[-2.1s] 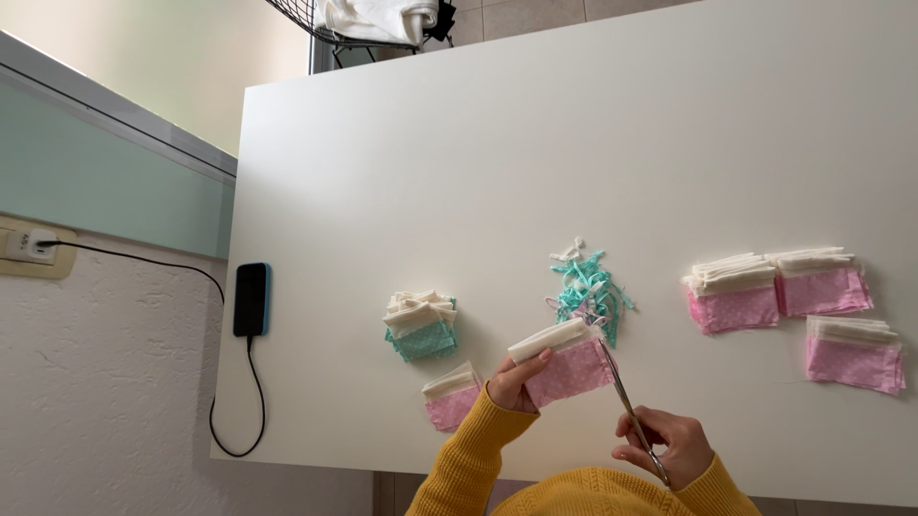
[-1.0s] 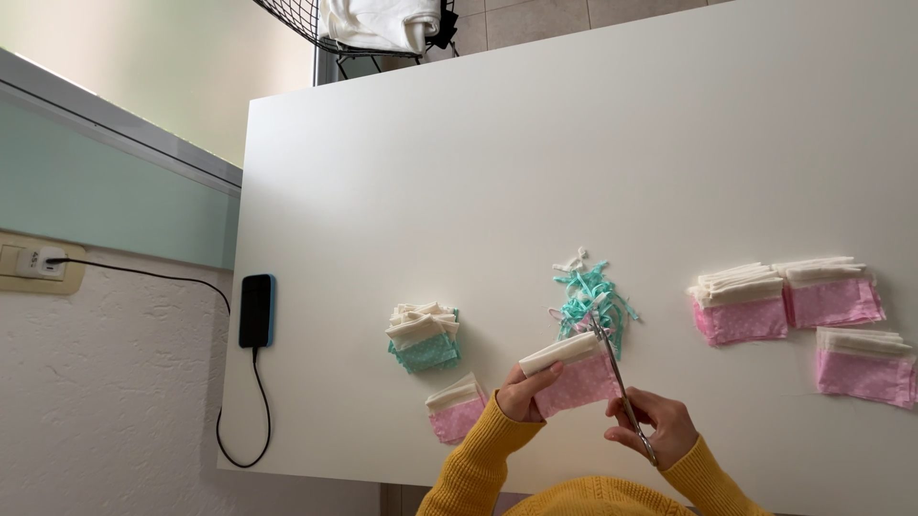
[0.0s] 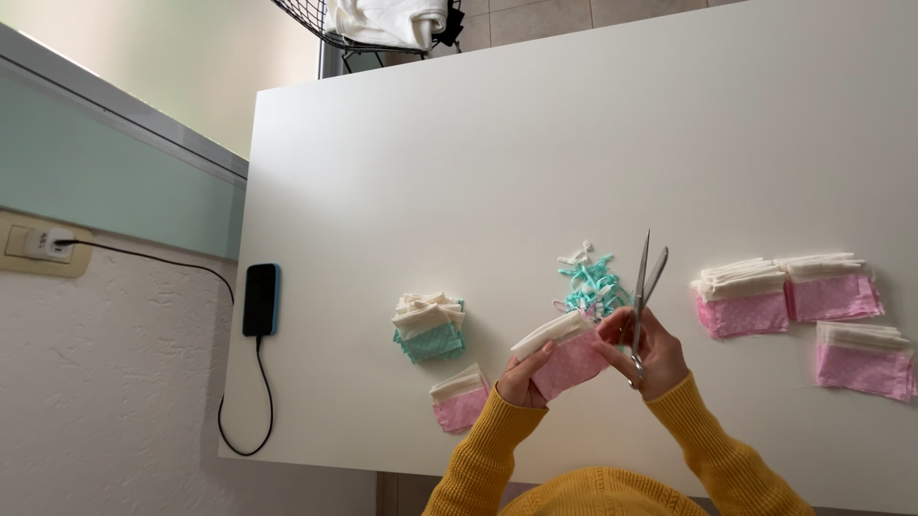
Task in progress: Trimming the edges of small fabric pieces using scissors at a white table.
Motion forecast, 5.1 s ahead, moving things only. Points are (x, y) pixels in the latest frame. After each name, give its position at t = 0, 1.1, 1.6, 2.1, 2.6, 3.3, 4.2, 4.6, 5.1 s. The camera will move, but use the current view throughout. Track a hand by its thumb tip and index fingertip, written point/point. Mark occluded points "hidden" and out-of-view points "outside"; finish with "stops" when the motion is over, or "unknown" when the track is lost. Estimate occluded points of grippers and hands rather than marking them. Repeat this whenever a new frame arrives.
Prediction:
metal scissors: (640, 310) (621, 432) (621, 422) (627, 424) (630, 424) (629, 418) (631, 411) (631, 408) (636, 396)
pink and white fabric piece: (561, 354) (538, 353) (539, 356) (547, 359) (552, 361) (576, 373) (591, 380) (594, 383) (545, 370)
left hand: (545, 346)/(563, 330) (528, 343)/(550, 316) (531, 346)/(555, 321) (539, 348)/(561, 323) (547, 349)/(568, 323) (566, 360)/(593, 340) (584, 369)/(606, 345) (589, 370)/(610, 352) (541, 363)/(548, 362)
right hand: (598, 347)/(608, 325) (608, 474)/(616, 450) (606, 464)/(616, 439) (610, 462)/(625, 441) (616, 461)/(631, 445) (611, 457)/(623, 439) (610, 442)/(622, 430) (610, 436)/(625, 429) (615, 409)/(622, 414)

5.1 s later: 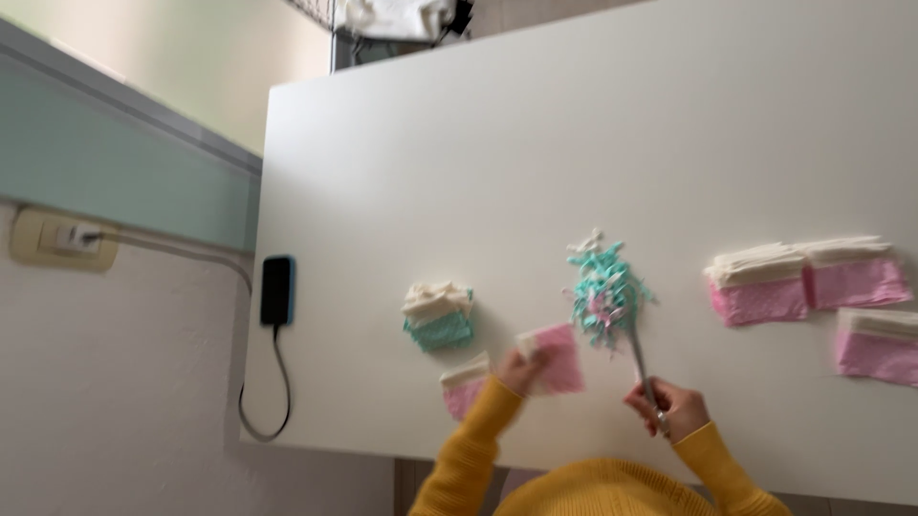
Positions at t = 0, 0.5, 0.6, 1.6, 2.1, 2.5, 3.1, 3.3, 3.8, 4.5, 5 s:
metal scissors: (647, 384) (656, 352) (659, 350) (835, 384) (752, 307) (680, 318) (649, 402) (656, 429) (657, 411) (657, 409) (651, 390)
pink and white fabric piece: (552, 360) (490, 394) stops
pink and white fabric piece: (759, 288) (759, 288) (759, 288) (859, 276) (767, 354) (586, 369) (563, 340) (573, 334) (589, 343) (602, 348) (606, 355)
left hand: (549, 353)/(556, 352) (480, 398)/(475, 377) (491, 370)/(485, 352) (757, 272)/(754, 268) (674, 332)/(678, 337) (546, 317)/(582, 310) (553, 325)/(570, 312) (560, 324)/(575, 311) (568, 330)/(584, 319) (576, 330)/(591, 318) (581, 338)/(598, 325)
right hand: (626, 398)/(633, 403) (676, 370)/(613, 353) (664, 385)/(621, 349) (790, 392)/(799, 377) (722, 333)/(718, 329) (614, 353)/(645, 339) (629, 443)/(632, 409) (631, 463)/(633, 420) (636, 446)/(649, 432) (640, 446)/(653, 437) (628, 429)/(640, 412)

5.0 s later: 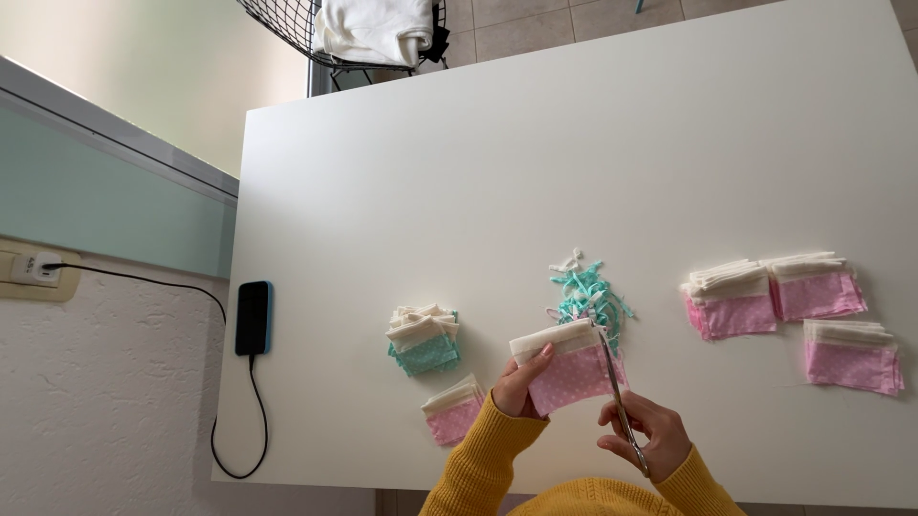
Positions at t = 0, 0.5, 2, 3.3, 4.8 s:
metal scissors: (618, 401) (616, 396) (633, 312) (628, 424) (625, 414)
pink and white fabric piece: (564, 365) (563, 366) (560, 347) (566, 353) (574, 364)
left hand: (547, 351)/(564, 337) (546, 350)/(561, 340) (534, 355)/(549, 336) (551, 343)/(563, 339) (559, 353)/(570, 359)
right hand: (597, 442)/(608, 424) (594, 432)/(608, 425) (598, 350)/(599, 339) (607, 465)/(609, 426) (601, 445)/(616, 434)

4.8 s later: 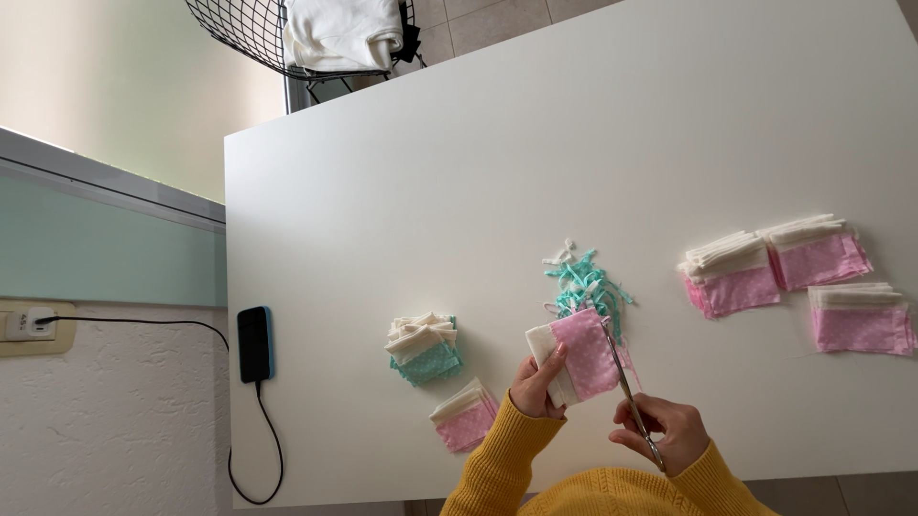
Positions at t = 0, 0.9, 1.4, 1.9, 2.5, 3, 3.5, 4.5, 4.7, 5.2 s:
metal scissors: (631, 401) (630, 390) (630, 390) (637, 376) (779, 400) (850, 355) (785, 307) (650, 396) (678, 335) (691, 302)
pink and white fabric piece: (574, 357) (583, 366) (581, 372) (485, 410) (471, 406) stops
pink and white fabric piece: (732, 277) (732, 277) (732, 277) (732, 277) (732, 277) (745, 264) (672, 316) (574, 327) (607, 362) (595, 339)
left hand: (558, 349)/(570, 353) (564, 360)/(578, 358) (565, 358)/(579, 352) (474, 415)/(473, 398) (718, 256)/(718, 245) (740, 250)/(729, 244) (644, 281)/(637, 280) (551, 326)/(564, 312) (612, 370)/(617, 360) (512, 329)/(587, 330)
right hand: (611, 436)/(624, 423) (610, 425)/(622, 420) (612, 420)/(622, 419) (623, 403)/(627, 408) (746, 416)/(746, 417) (805, 369)/(806, 365) (710, 323)/(742, 318) (630, 432)/(632, 406) (663, 369)/(649, 357) (636, 350)/(663, 335)

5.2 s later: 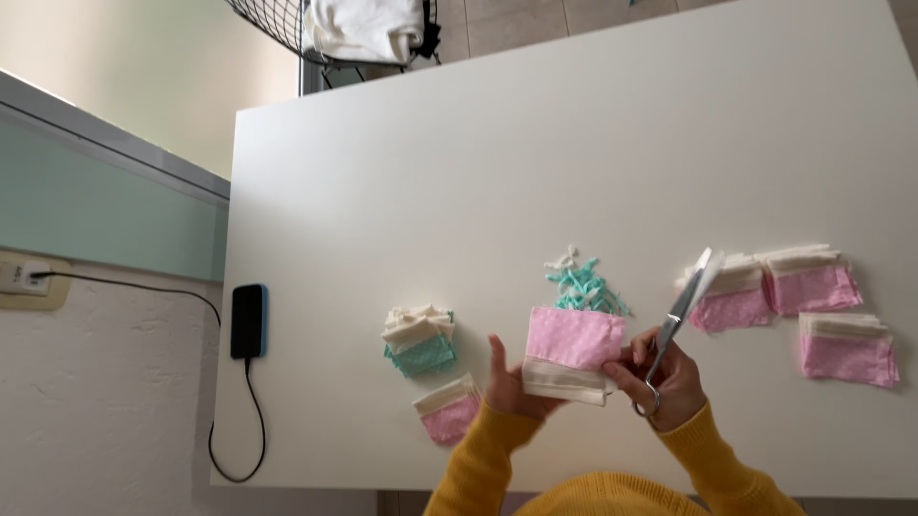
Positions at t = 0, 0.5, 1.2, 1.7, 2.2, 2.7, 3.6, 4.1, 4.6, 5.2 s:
metal scissors: (670, 327) (623, 430) (616, 418) (621, 416) (624, 412) (622, 409) (616, 398) (613, 340) (642, 339) (623, 421)
pink and white fabric piece: (572, 354) (550, 345) (551, 357) (557, 359) (562, 365) (566, 367) (569, 377) (556, 390) (566, 359) (552, 350)
left hand: (490, 337)/(565, 345) (519, 348)/(537, 345) (522, 357)/(541, 342) (529, 359)/(546, 345) (536, 363)/(552, 352) (540, 367)/(553, 358) (541, 369)/(557, 365) (545, 371)/(550, 377) (565, 363)/(571, 344) (549, 357)/(553, 347)
right hand: (612, 369)/(639, 357) (604, 463)/(604, 427) (591, 453)/(604, 426) (599, 450)/(618, 440) (603, 453)/(615, 432) (596, 443)/(614, 435) (591, 431)/(607, 428) (580, 380)/(594, 365) (606, 367)/(619, 354) (600, 461)/(612, 439)

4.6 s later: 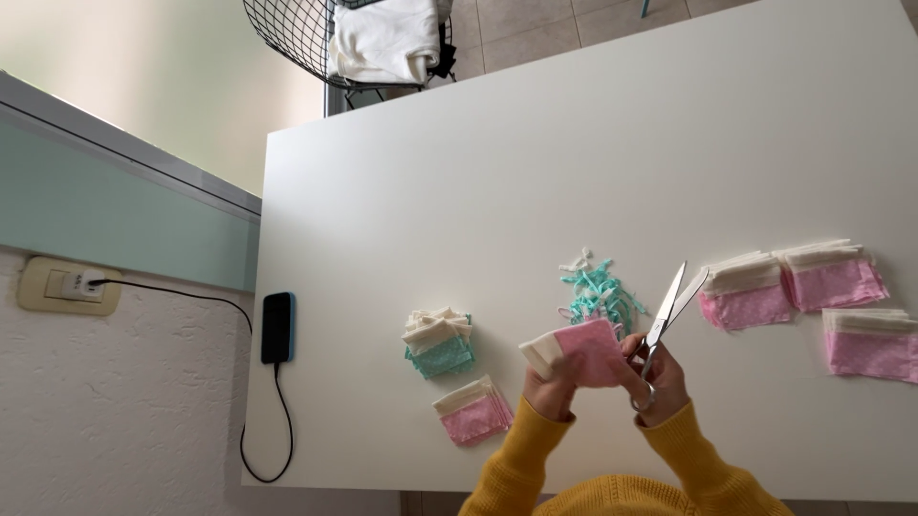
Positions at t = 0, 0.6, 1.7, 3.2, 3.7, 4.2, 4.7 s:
metal scissors: (654, 337) (635, 418) (637, 418) (639, 395) (644, 394) (697, 406) (805, 432)
pink and white fabric piece: (577, 354) (562, 345) (566, 348) (588, 373) (494, 412) (460, 402) (460, 402)
left hand: (575, 359)/(582, 340) (561, 353)/(564, 344) (563, 360)/(568, 356) (588, 380)/(590, 380) (488, 404)/(493, 395) (575, 327)/(568, 314) (728, 269)/(726, 262)
right hand: (618, 365)/(631, 352) (611, 457)/(624, 435) (615, 453)/(642, 445) (615, 425)/(634, 425) (629, 416)/(640, 427) (669, 425)/(679, 433) (763, 441)/(768, 450)

